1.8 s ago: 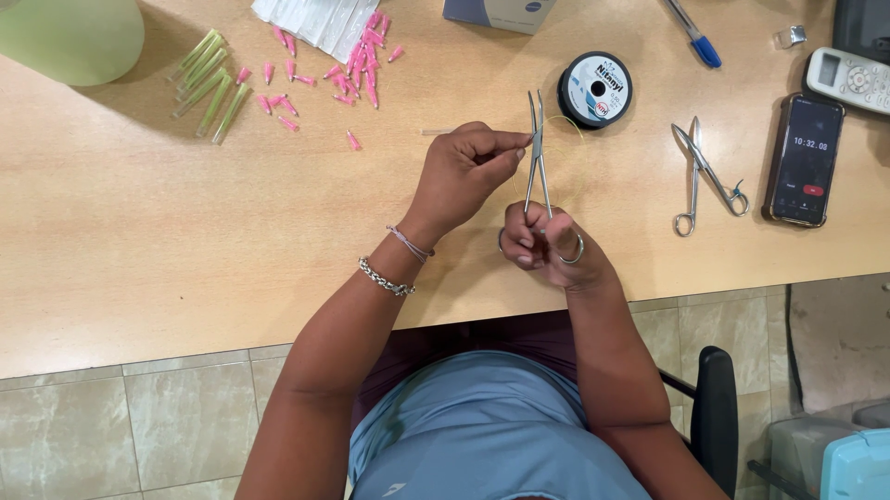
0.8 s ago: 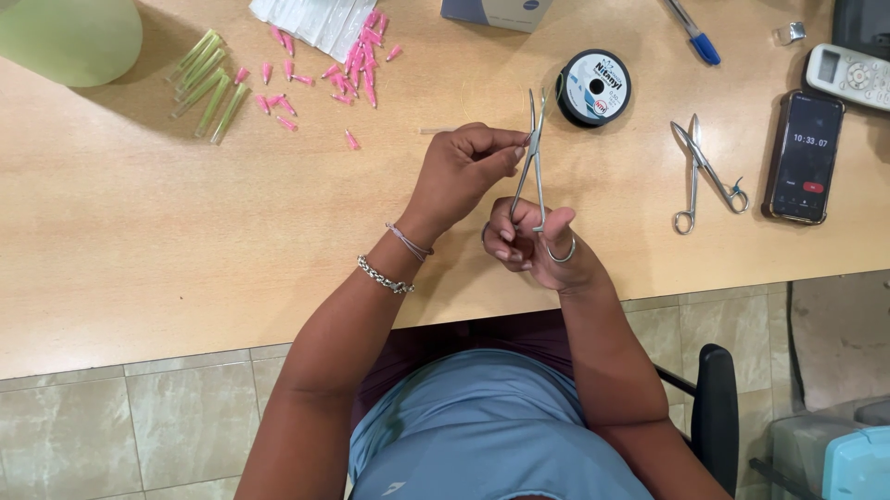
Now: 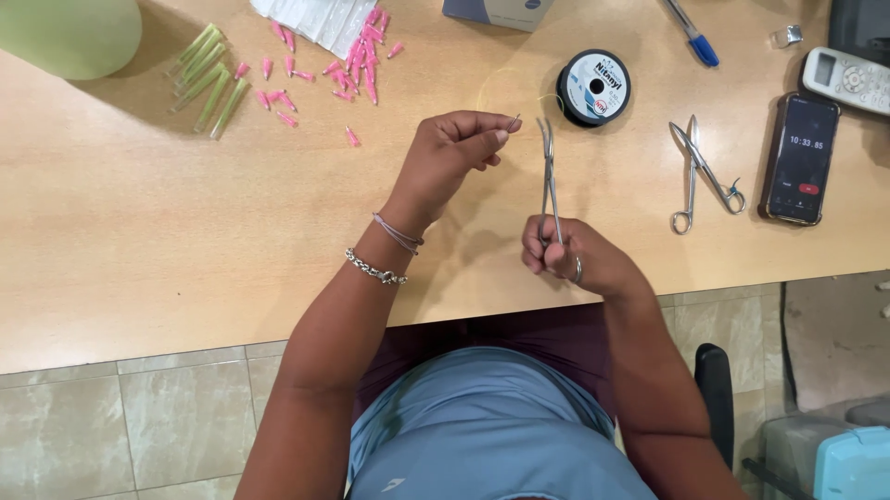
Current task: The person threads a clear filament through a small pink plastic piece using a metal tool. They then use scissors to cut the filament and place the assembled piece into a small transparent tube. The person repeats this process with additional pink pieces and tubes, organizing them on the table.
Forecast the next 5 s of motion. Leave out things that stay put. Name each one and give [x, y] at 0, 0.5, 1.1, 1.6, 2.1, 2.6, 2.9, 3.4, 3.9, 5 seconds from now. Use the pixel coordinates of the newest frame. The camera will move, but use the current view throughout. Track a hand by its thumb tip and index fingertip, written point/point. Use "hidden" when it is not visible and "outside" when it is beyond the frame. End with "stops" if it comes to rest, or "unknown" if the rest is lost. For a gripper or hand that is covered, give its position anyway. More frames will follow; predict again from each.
curved metal forceps: [549, 192] [545, 201] [545, 206] [544, 208] [547, 211] [548, 212] [549, 211] [550, 211] [550, 212] [590, 239]
thin yellowish filament with needle tip: [512, 76] [533, 121] [535, 127] [533, 129] [541, 139] [543, 147] [545, 150] [545, 150] [545, 151] [546, 111]
left hand: [503, 136]/[512, 121] [513, 166]/[522, 152] [514, 169]/[523, 154] [514, 170]/[522, 156] [515, 174]/[527, 157] [515, 176]/[527, 157] [516, 175]/[530, 155] [518, 177]/[532, 156] [519, 177]/[532, 158] [503, 134]/[520, 109]
right hand: [549, 252]/[531, 253] [535, 256]/[547, 263] [526, 256]/[549, 268] [524, 256]/[553, 265] [525, 263]/[551, 269] [526, 263]/[550, 272] [529, 266]/[551, 273] [530, 265]/[553, 273] [530, 268]/[553, 274] [586, 315]/[597, 274]

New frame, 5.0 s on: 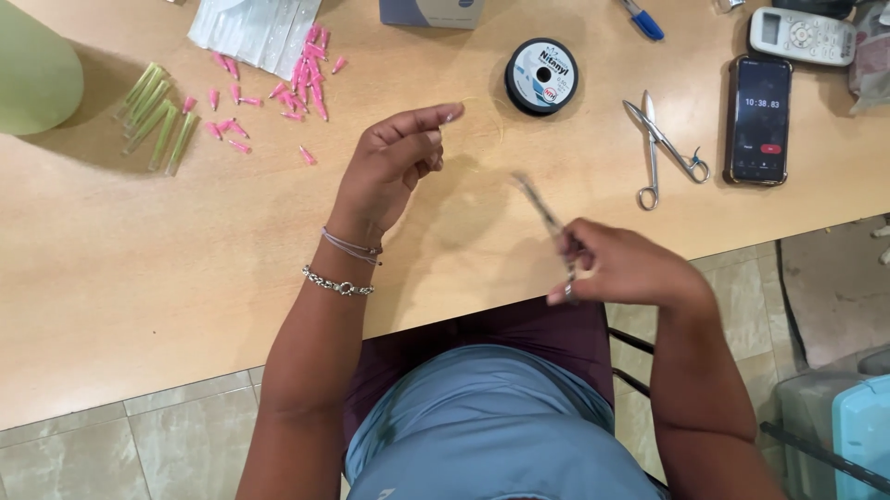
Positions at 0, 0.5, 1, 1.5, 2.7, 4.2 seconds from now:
curved metal forceps: [552, 226] [599, 151] stops
thin yellowish filament with needle tip: [480, 107] [472, 97] [457, 130] [441, 97] [459, 124] [432, 167]
left hand: [441, 135]/[456, 107] [458, 146]/[461, 130] [460, 141]/[460, 135] [447, 131]/[447, 123] [451, 145]/[455, 122] [431, 168]/[426, 129]
right hand: [555, 302]/[564, 259] [593, 197]/[619, 176] [463, 116]/[463, 119] [487, 73]/[486, 94] [462, 116]/[470, 106] [448, 190]/[448, 191]

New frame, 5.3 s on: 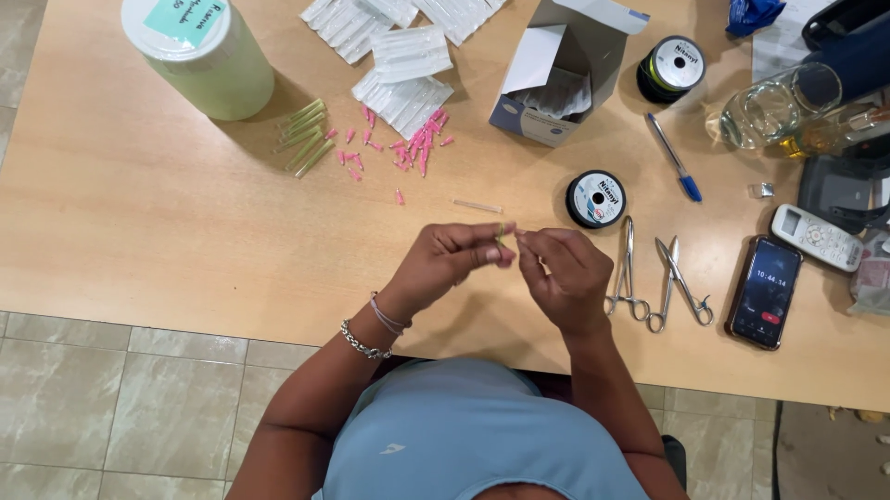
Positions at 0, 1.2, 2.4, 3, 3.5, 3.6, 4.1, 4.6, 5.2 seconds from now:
small transparent tube: [478, 207] [478, 207] [478, 207] [478, 207] [478, 207] [478, 207] [478, 207] [478, 207] [523, 235]
thin yellowish filament with needle tip: [503, 242] [510, 255] [518, 237] [513, 234] [499, 252] [499, 255] [503, 260] [516, 245] [546, 241]
left hand: [500, 254]/[510, 225] [503, 265]/[518, 244] [516, 242]/[516, 219] [508, 235]/[509, 233] [496, 252]/[499, 253] [494, 253]/[499, 256] [501, 264]/[506, 259] [511, 243]/[507, 244] [526, 235]/[535, 231]
right hand: [519, 237]/[522, 239] [519, 249]/[513, 210] [528, 229]/[529, 235] [520, 235]/[520, 231] [495, 256]/[495, 233] [500, 257]/[498, 237] [505, 265]/[503, 260] [526, 242]/[526, 244] [558, 237]/[558, 238]

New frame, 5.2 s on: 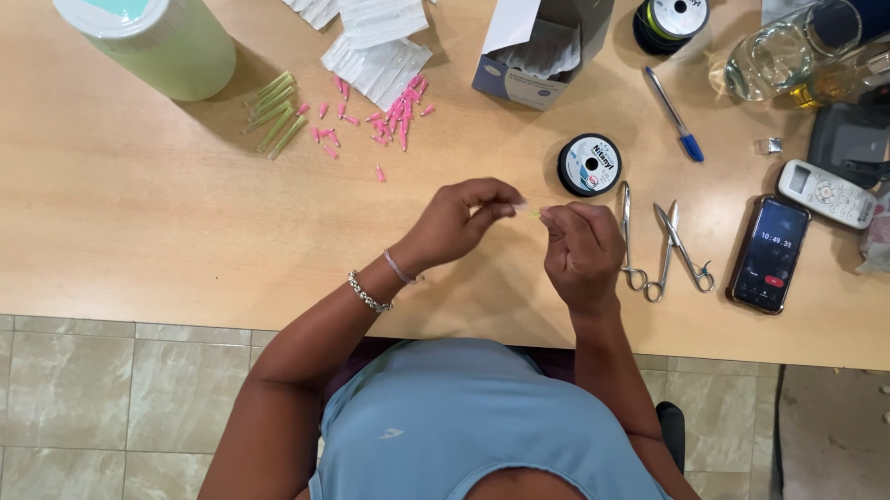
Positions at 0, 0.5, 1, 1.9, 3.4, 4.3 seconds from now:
small transparent tube: [512, 208] [521, 220] [520, 223] [529, 229] [501, 223] [489, 221]
thin yellowish filament with needle tip: [535, 214] [537, 218] [536, 221] [548, 232] [542, 241] [521, 234]
left hand: [515, 208]/[524, 203] [516, 220]/[533, 213] [516, 221]/[531, 214] [529, 226]/[541, 220] [522, 234]/[525, 230] [512, 233]/[513, 233]
right hand: [548, 209]/[548, 210] [551, 215]/[548, 216] [546, 217]/[545, 219] [558, 231]/[557, 229] [529, 260]/[534, 226] [523, 238]/[532, 224]

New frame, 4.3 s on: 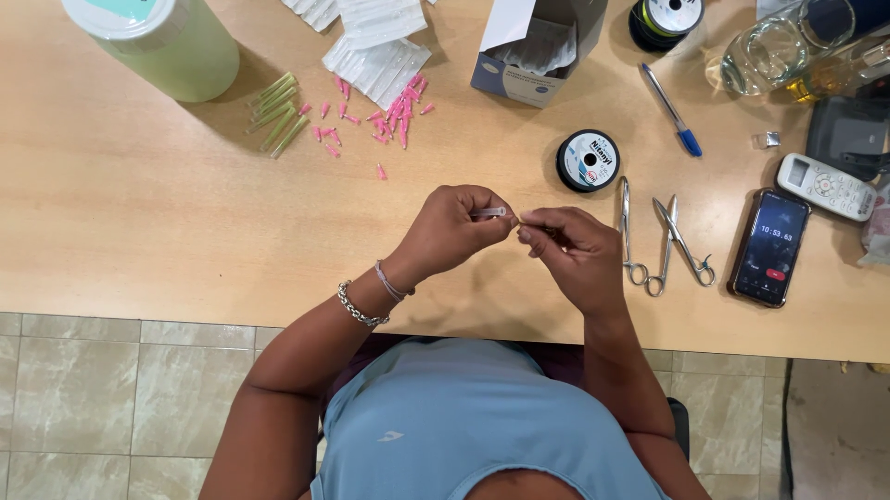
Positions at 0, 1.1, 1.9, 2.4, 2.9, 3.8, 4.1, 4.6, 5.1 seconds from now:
small transparent tube: [488, 212] [522, 223] [521, 220] [531, 228] [542, 227] [509, 231] [513, 232] hidden hidden
thin yellowish filament with needle tip: [520, 226] [538, 224] [532, 221] [538, 229] [550, 227] [527, 238] [530, 240] [538, 245] [537, 248]
left hand: [511, 225]/[512, 226] [514, 220]/[539, 214] [520, 218]/[525, 218] [524, 224]/[525, 228] [524, 229]/[536, 219] [524, 241]/[519, 238] [522, 237]/[524, 237] [529, 245]/[525, 245] [535, 248]/[527, 249]
right hand: [522, 231]/[531, 216] [552, 220]/[551, 222] [540, 220]/[541, 220] [537, 231]/[545, 209] [558, 234]/[565, 217] [528, 237]/[527, 224] [525, 240]/[525, 224] [536, 252]/[539, 237] [535, 255]/[541, 242]

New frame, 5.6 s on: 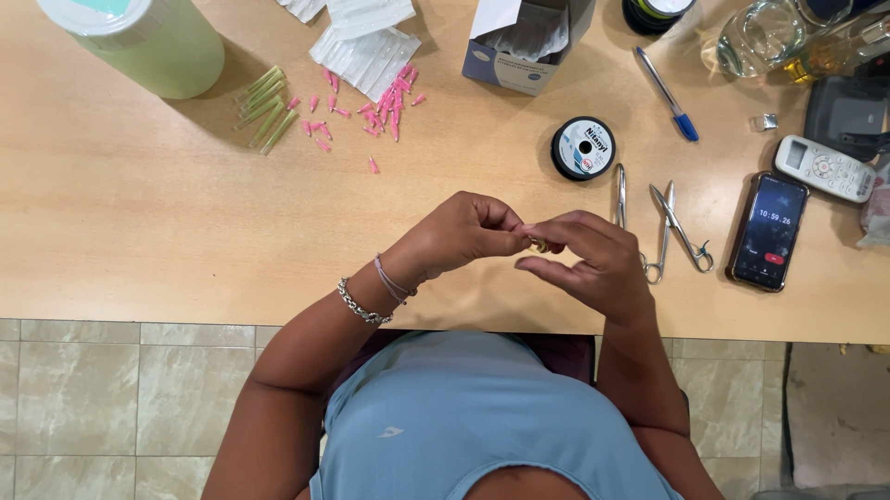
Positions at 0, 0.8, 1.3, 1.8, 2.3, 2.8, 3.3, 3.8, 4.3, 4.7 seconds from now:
small transparent tube: hidden hidden hidden [464, 222] [491, 216] [504, 211] [461, 197] [360, 161] [273, 131] [273, 131]
thin yellowish filament with needle tip: [535, 243] [524, 242] [497, 232] [470, 222] [495, 216] [507, 211] [464, 195] [362, 161] [273, 131] [273, 131]
left hand: [531, 245]/[524, 246] [523, 244]/[519, 243] [496, 236]/[497, 234] [464, 221]/[477, 213] [487, 215]/[496, 208] [499, 210]/[505, 200] [469, 200]/[478, 178] [306, 157]/[306, 159] [283, 19]/outside [404, 36]/outside
right hand: [521, 255]/[531, 231] [525, 247]/[528, 238] [498, 235]/[502, 226] [479, 217]/[481, 212] [501, 212]/[509, 209] [507, 213]/[511, 210] [473, 205]/[470, 180] [458, 205]/[453, 182] [461, 199]/[452, 178] [542, 97]/[541, 78]

